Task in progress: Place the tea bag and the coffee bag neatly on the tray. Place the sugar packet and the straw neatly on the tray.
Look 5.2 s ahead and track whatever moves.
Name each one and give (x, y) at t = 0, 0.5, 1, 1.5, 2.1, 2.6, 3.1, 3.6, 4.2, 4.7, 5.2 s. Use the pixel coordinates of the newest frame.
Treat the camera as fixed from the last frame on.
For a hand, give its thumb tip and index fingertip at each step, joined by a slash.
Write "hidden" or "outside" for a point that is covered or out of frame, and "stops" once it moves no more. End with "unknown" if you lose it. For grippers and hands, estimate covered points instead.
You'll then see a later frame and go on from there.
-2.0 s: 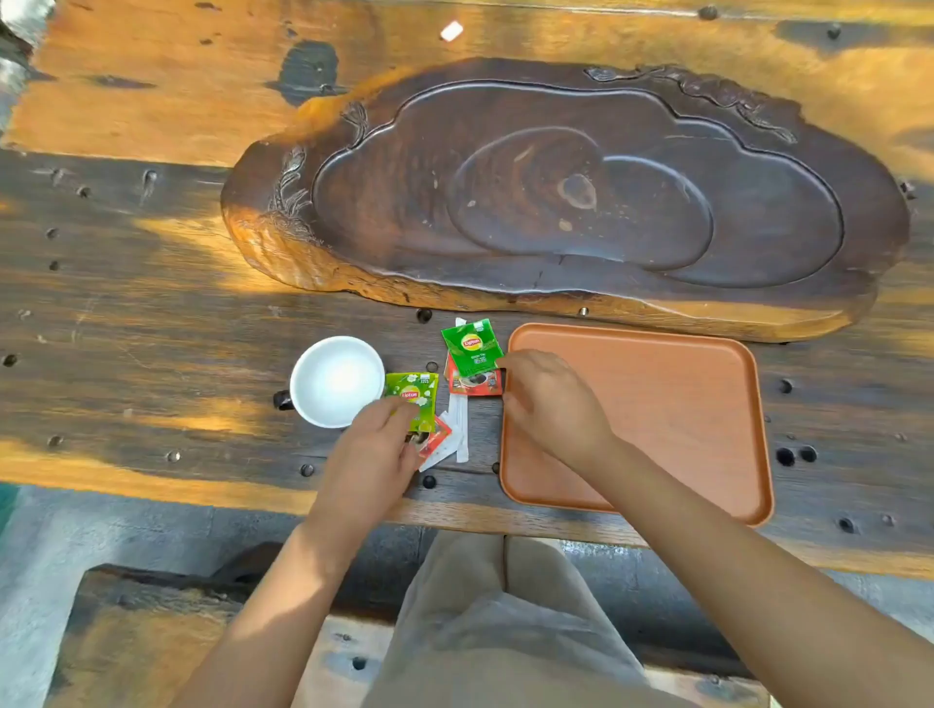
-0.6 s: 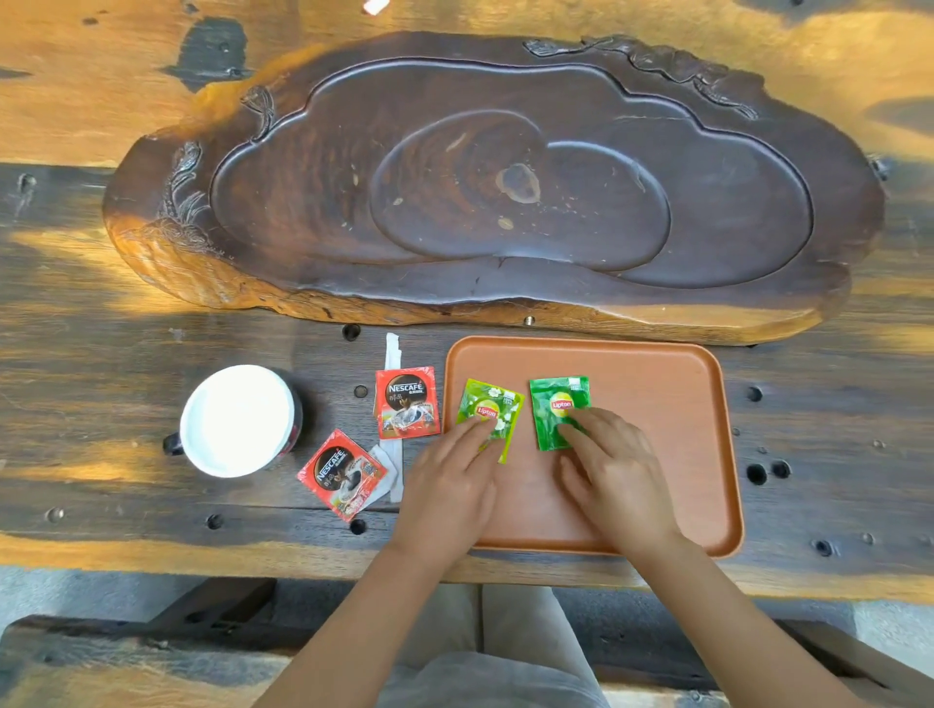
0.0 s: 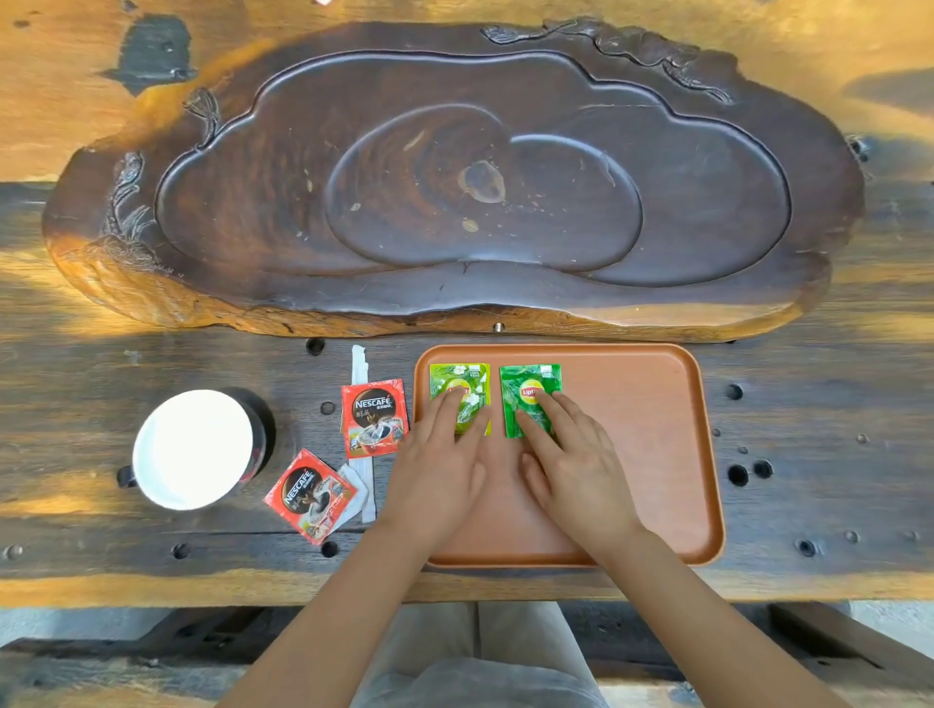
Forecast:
red Nescafe coffee sachet: (309, 496) (309, 496) (309, 496) (312, 495) (307, 511) (441, 489) (457, 484) (461, 467) (461, 462) (453, 466) (453, 466)
red Nescafe coffee sachet: (375, 418) (375, 418) (375, 418) (376, 416) (373, 425) (518, 476) (529, 480) (534, 469) (534, 460) stops
brown and white sugar packet: (350, 493) (350, 493) (350, 493) (350, 493) (350, 493) (350, 493) (350, 493) (350, 493) (350, 493) (331, 505) (337, 501)
left hand: (464, 462)/(479, 412) (475, 439)/(479, 395) (374, 471)/(371, 446) (328, 541)/(304, 515) (330, 544)/(306, 516) (435, 535)/(437, 481) (480, 568)/(475, 498) (482, 549)/(481, 489) (482, 543)/(481, 483) (341, 509)/(325, 470) (318, 536)/(318, 517)
right hand: (533, 452)/(528, 418) (528, 432)/(523, 402) (490, 433)/(484, 398) (408, 459)/(385, 426) (402, 457)/(390, 436) (527, 512)/(526, 481) (535, 506)/(538, 472) (542, 496)/(535, 461) (539, 486)/(533, 449) (442, 446)/(439, 418) (414, 446)/(391, 427)

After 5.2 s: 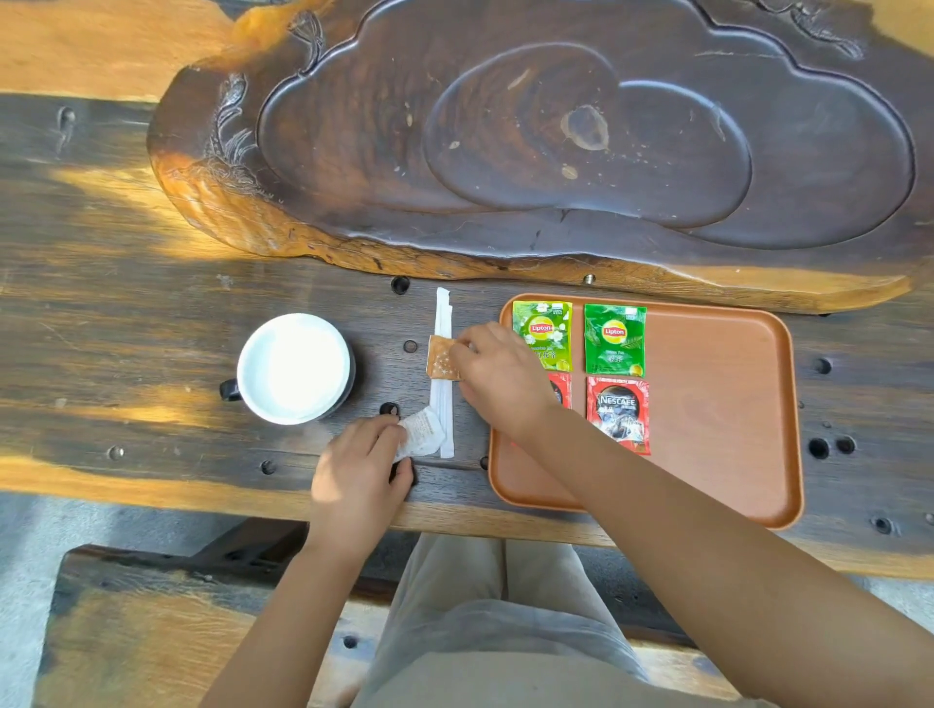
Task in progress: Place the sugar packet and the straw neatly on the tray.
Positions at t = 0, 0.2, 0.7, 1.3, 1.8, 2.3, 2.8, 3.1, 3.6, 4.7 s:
brown and white sugar packet: (416, 435) (414, 430) (537, 472) (548, 470) (544, 476) (541, 474) (561, 474) stops
brown and white sugar packet: (445, 358) (444, 358) (611, 460) (613, 483) stops
white paper-wrapped straw: (436, 382) (436, 382) (436, 382) (436, 382) (436, 382) (436, 382) (436, 382) (437, 363) (438, 350) (691, 401)
white paper-wrapped straw: (445, 384) (445, 384) (445, 384) (445, 384) (445, 384) (445, 384) (445, 384) (447, 373) (459, 358) (730, 420)
left hand: (399, 466)/(400, 448) (397, 447)/(400, 443) (516, 458)/(523, 455) (522, 491)/(527, 458) (538, 536)/(551, 496) (537, 539)/(553, 497) (428, 387)/(416, 367) (431, 405)/(421, 383) (421, 391)/(420, 395) (671, 436)/(671, 438)
right hand: (490, 392)/(471, 370) (482, 386)/(470, 373) (627, 471)/(625, 472) (631, 509)/(621, 492) (621, 535)/(611, 496) (625, 532)/(613, 498) (460, 420)/(474, 402) (457, 431)/(464, 412) (470, 402)/(473, 409) (752, 456)/(755, 455)

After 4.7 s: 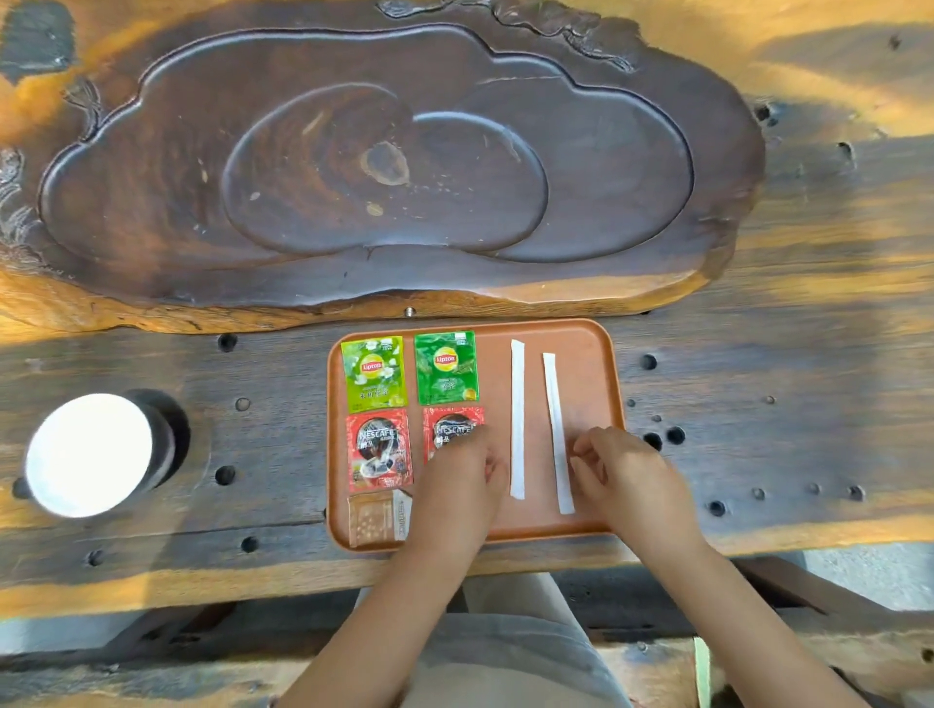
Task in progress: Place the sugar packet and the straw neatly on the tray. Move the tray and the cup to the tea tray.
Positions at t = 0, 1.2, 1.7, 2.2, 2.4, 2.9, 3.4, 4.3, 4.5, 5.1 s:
light green Lipton tea bag: (374, 372) (374, 372) (374, 372) (374, 372) (374, 372) (301, 296) (254, 104) (263, 88) stops
dark green Lipton tea bag: (445, 366) (445, 366) (445, 366) (445, 366) (445, 366) (387, 288) (332, 97) (337, 84) stops
red Nescafe coffee sachet: (378, 448) (378, 448) (378, 448) (378, 448) (378, 448) (302, 388) (258, 180) (267, 159) stops
red Nescafe coffee sachet: (454, 434) (454, 434) (454, 434) (454, 434) (454, 434) (396, 382) (338, 176) (343, 157) stops
brown and white sugar packet: (379, 517) (379, 517) (379, 517) (379, 517) (379, 517) (300, 473) (255, 242) (268, 220) stops
brown and white sugar packet: (453, 516) (453, 516) (453, 516) (453, 516) (453, 516) (398, 465) (338, 241) (342, 219) stops
white paper-wrapped straw: (518, 419) (519, 431) (515, 431) (515, 431) (515, 431) (480, 369) (414, 173) (410, 152) stops
white paper-wrapped straw: (558, 432) (567, 434) (564, 434) (564, 434) (564, 434) (537, 371) (462, 171) (456, 153) stops
orange-brown plastic tray: (476, 432) (476, 432) (476, 432) (478, 434) (468, 436) (426, 368) (362, 162) (364, 144) (363, 143) (357, 142)
left hand: (497, 459)/(499, 460) (529, 479)/(536, 403) (357, 447)/(350, 431) (332, 455)/(338, 445) (308, 470)/(328, 445) (230, 408)/(250, 374) (187, 190)/(213, 171) (198, 165)/(225, 146) (196, 165)/(222, 145) (172, 355)/(187, 344)
right hand: (581, 465)/(582, 463) (569, 484)/(562, 410) (604, 446)/(616, 399) (613, 438)/(615, 390) (615, 437)/(608, 385) (607, 365)/(594, 311) (525, 157)/(512, 117) (521, 145)/(513, 105) (522, 147)/(513, 107) (374, 331)/(372, 303)

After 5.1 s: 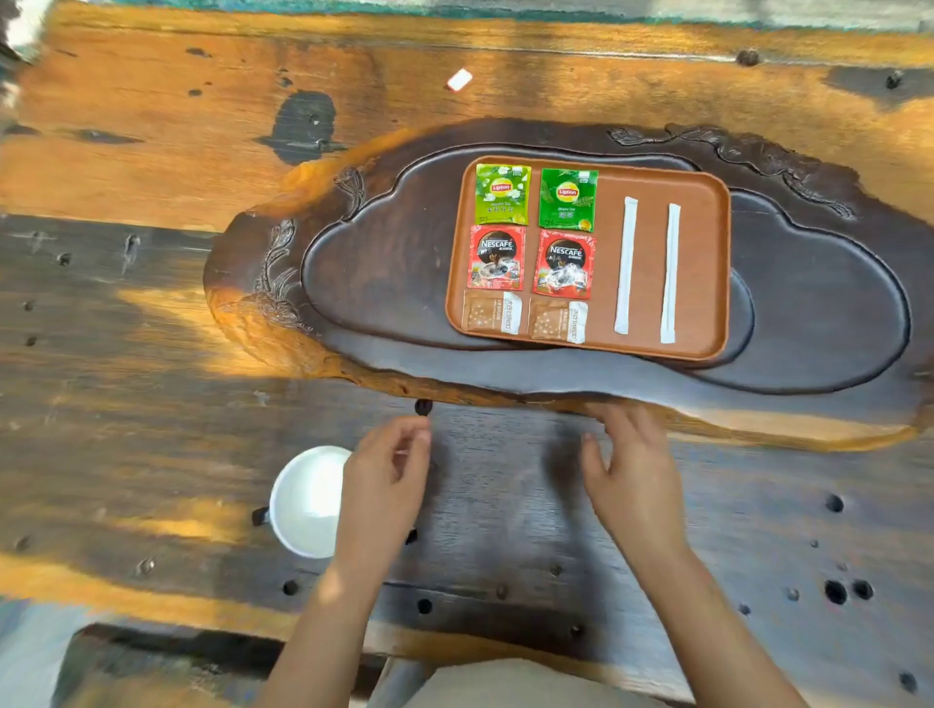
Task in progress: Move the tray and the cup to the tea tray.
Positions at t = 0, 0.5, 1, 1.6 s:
dark cup with white interior: (318, 501) (318, 501) (323, 497) (355, 313)
left hand: (422, 433)/(432, 423) (272, 487)/(266, 475) (269, 524)/(281, 529) (292, 314)/(295, 322)
right hand: (591, 438)/(588, 409) (496, 491)/(495, 443) (491, 487)/(492, 440) (509, 498)/(491, 440)

